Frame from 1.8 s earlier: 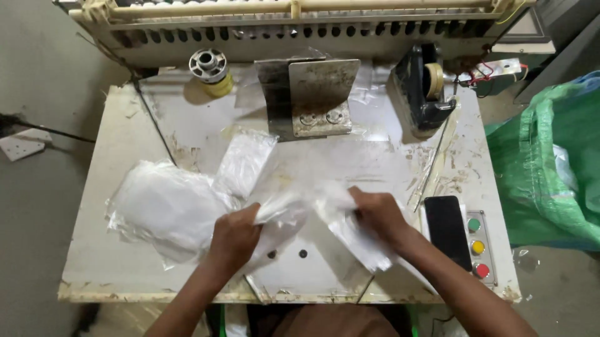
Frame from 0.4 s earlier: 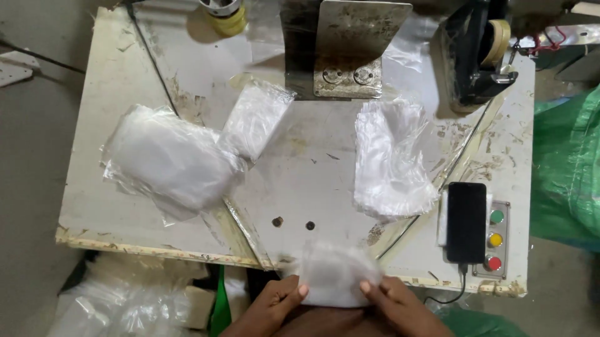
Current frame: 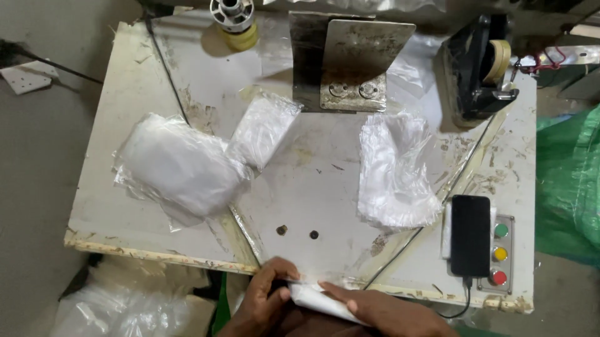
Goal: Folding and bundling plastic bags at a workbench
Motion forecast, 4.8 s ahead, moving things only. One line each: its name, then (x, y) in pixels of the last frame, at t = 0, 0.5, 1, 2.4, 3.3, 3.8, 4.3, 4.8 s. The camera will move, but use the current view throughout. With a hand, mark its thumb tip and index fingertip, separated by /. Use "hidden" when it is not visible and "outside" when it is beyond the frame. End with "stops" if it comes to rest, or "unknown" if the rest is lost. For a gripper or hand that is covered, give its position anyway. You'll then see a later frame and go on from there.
stack of clear plastic bags: (321, 300) (367, 221) (370, 228) (292, 194) (328, 225) (323, 215) (326, 245) (328, 268)
left hand: (286, 290)/(296, 279) (318, 236)/(297, 197) (234, 187)/(229, 179) (346, 216)/(345, 215) (326, 235)/(317, 200) (316, 223)/(313, 193) (323, 229)/(324, 215) (323, 255)/(318, 247)
right hand: (344, 306)/(327, 281) (368, 238)/(370, 226) (356, 243)/(357, 224) (344, 218)/(335, 223) (345, 229)/(342, 205) (324, 228)/(333, 193) (333, 230)/(335, 207) (337, 250)/(333, 241)

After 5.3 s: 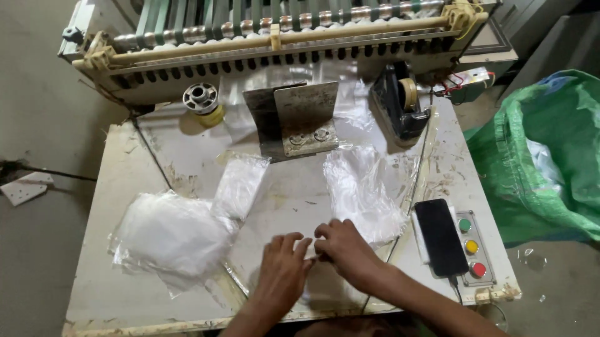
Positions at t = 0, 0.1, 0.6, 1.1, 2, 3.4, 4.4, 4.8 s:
stack of clear plastic bags: (317, 262) (313, 255) (298, 238) (311, 241) (365, 208) stops
stack of clear plastic bags: (362, 192) (362, 192) (362, 192) (362, 192) (357, 189) (316, 325) (304, 255) (315, 270)
left hand: (313, 262)/(309, 239) (302, 253)/(295, 267) (296, 260)/(301, 247) (305, 262)/(315, 252) (323, 199)/(317, 193) outside (284, 260)/(277, 242) (206, 254)/(201, 255)
right hand: (314, 256)/(314, 252) (321, 247)/(319, 238) (413, 97)/(408, 115) (400, 153)/(400, 169) (360, 190)/(381, 178) (325, 316)/(304, 311) (297, 272)/(295, 237) (318, 264)/(309, 267)

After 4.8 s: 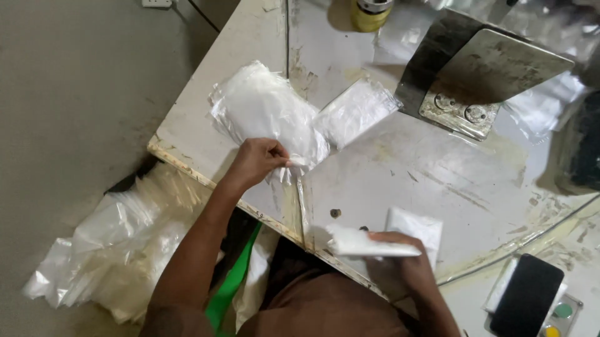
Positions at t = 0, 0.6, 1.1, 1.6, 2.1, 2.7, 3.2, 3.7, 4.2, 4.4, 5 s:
stack of clear plastic bags: (373, 243) (384, 235) (423, 205) (411, 217) (407, 226) (390, 221) (374, 258) (383, 269) (401, 190) (398, 218) (427, 228)
left hand: (292, 164)/(286, 161) (349, 213)/(359, 216) (430, 247)/(440, 225) (435, 281)/(457, 273) (402, 244)/(399, 197) (381, 221)/(390, 193) (378, 243)/(381, 230) (393, 246)/(398, 233) (380, 211)/(411, 207) (383, 238)/(407, 234) (416, 247)/(438, 248)
right hand: (385, 243)/(375, 239) (406, 234)/(390, 227) (421, 225)/(444, 208) (428, 238)/(432, 255) (455, 226)/(464, 206) (395, 230)/(419, 200) (393, 244)/(392, 234) (410, 249)/(409, 242) outside outside outside

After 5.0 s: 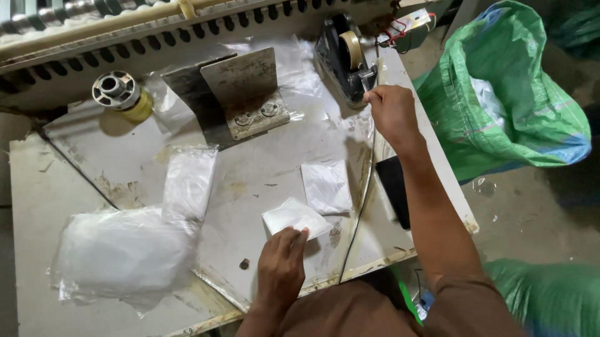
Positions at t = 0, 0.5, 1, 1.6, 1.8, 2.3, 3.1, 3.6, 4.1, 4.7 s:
stack of clear plastic bags: (296, 220) (302, 221) (311, 223) (322, 202) (330, 187) stops
wrapped packet of folded plastic bags: (189, 183) (189, 183) (189, 183) (189, 183) (183, 183) (286, 245) (304, 274) (307, 281) (258, 212) (283, 225)
left hand: (295, 244)/(306, 230) (301, 245)/(312, 233) (324, 243)/(327, 240) (246, 189)/(229, 173) (198, 182)/(195, 175) (282, 254)/(272, 235) (285, 258)/(281, 256) (292, 260)/(290, 260) (254, 237)/(256, 222) (285, 248)/(292, 236)
right hand: (365, 93)/(367, 105) (368, 86)/(368, 107) (331, 236)/(355, 249) (341, 213)/(342, 208) (333, 200)/(335, 181) (271, 220)/(270, 217) (298, 252)/(290, 261) (293, 258)/(297, 263) (367, 64)/(374, 54) (371, 105)/(365, 114)

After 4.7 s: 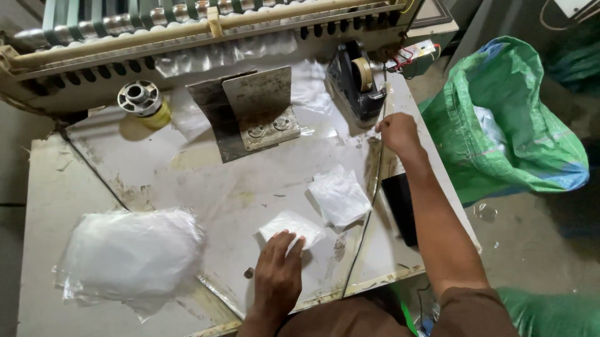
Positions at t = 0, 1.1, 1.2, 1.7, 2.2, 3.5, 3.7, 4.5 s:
stack of clear plastic bags: hidden (337, 204) (351, 209) hidden hidden hidden hidden hidden
stack of clear plastic bags: (339, 197) (335, 206) (347, 211) hidden hidden hidden hidden hidden
wrapped packet of folded plastic bags: (292, 230) (336, 205) (349, 210) hidden hidden hidden hidden hidden
stack of clear plastic bags: hidden hidden hidden hidden hidden (268, 287) (275, 261) (244, 248)
stack of clear plastic bags: hidden hidden hidden hidden hidden (334, 191) (328, 196) (312, 232)
left hand: (295, 252)/(303, 240) (336, 193)/(329, 188) (342, 203)/(338, 189) (283, 224)/(288, 214) (265, 248)/(270, 237) (295, 263)/(275, 261) (260, 269)/(255, 265) (238, 248)/(234, 248)
right hand: (383, 123)/(376, 132) (347, 202)/(347, 183) (357, 217)/(354, 203) (457, 116)/(451, 105) (293, 58)/(291, 66) (333, 221)/(301, 189) (304, 245)/(280, 199) (310, 220)/(311, 215)

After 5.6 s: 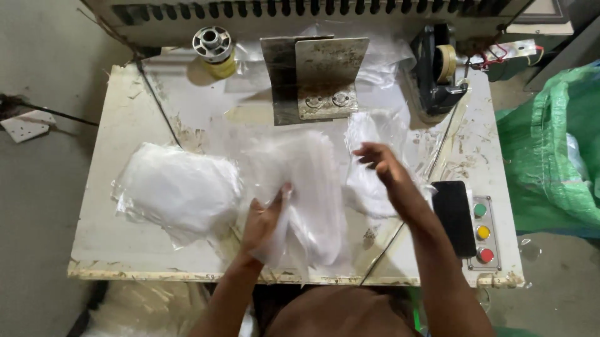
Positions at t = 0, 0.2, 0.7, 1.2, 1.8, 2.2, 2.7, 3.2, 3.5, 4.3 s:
stack of clear plastic bags: (298, 197) (311, 188) (324, 180) (329, 286) (320, 295) (348, 212) (343, 231) (312, 222) (324, 236) (313, 175)
left hand: (292, 207)/(297, 192) (314, 173)/(312, 187) (320, 187)/(313, 193) (299, 299)/(289, 320) (317, 310)/(317, 275) (296, 222)/(276, 193) (234, 211)/(231, 195) (229, 225)/(241, 223) (284, 242)/(294, 244) (330, 223)/(338, 216)
right hand: (384, 167)/(362, 144) (311, 190)/(309, 175) (338, 176)/(332, 172) (357, 300)/(350, 298) (338, 274)/(321, 281) (352, 226)/(352, 213) (337, 241)/(336, 228) (308, 234)/(301, 217) (331, 235)/(328, 228) (342, 206)/(338, 205)

